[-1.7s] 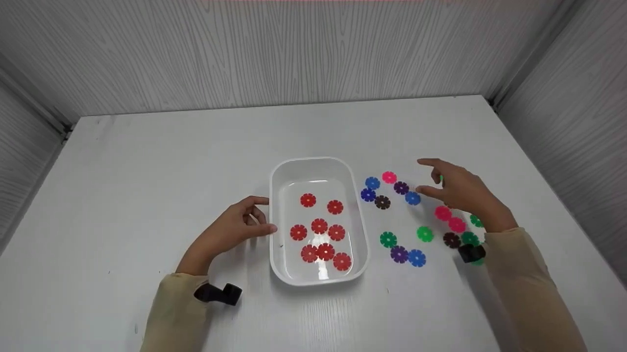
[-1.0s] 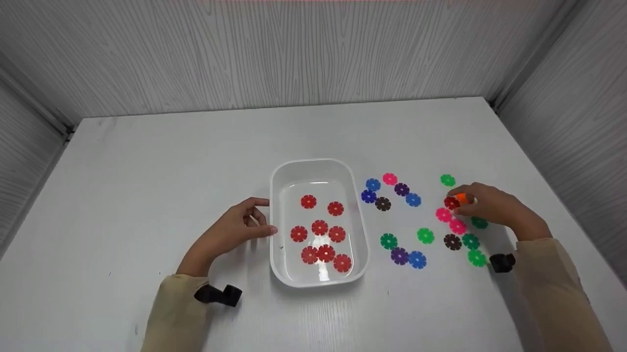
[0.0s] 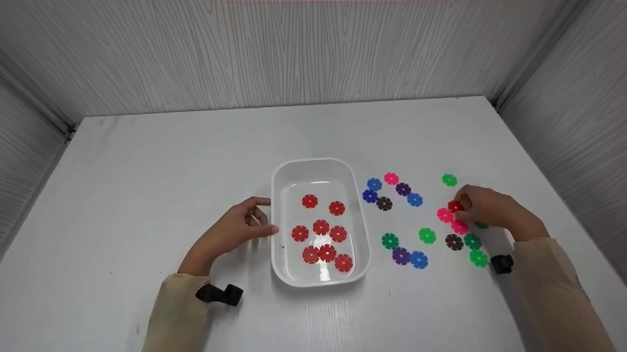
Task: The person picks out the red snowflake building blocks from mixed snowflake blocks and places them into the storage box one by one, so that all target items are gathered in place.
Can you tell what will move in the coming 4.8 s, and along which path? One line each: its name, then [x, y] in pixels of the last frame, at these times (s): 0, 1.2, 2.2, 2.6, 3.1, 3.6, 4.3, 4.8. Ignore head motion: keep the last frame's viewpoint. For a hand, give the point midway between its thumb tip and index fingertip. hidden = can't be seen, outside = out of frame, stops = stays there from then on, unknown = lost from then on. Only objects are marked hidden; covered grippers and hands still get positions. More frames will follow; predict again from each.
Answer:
red snowflake block: [456, 206] [457, 206] [455, 201] [433, 192] [386, 198] [347, 215] [304, 246] [305, 265]
right hand: [451, 207] [457, 206] [450, 203] [430, 193] [386, 196] [346, 216] [303, 244] [294, 243]

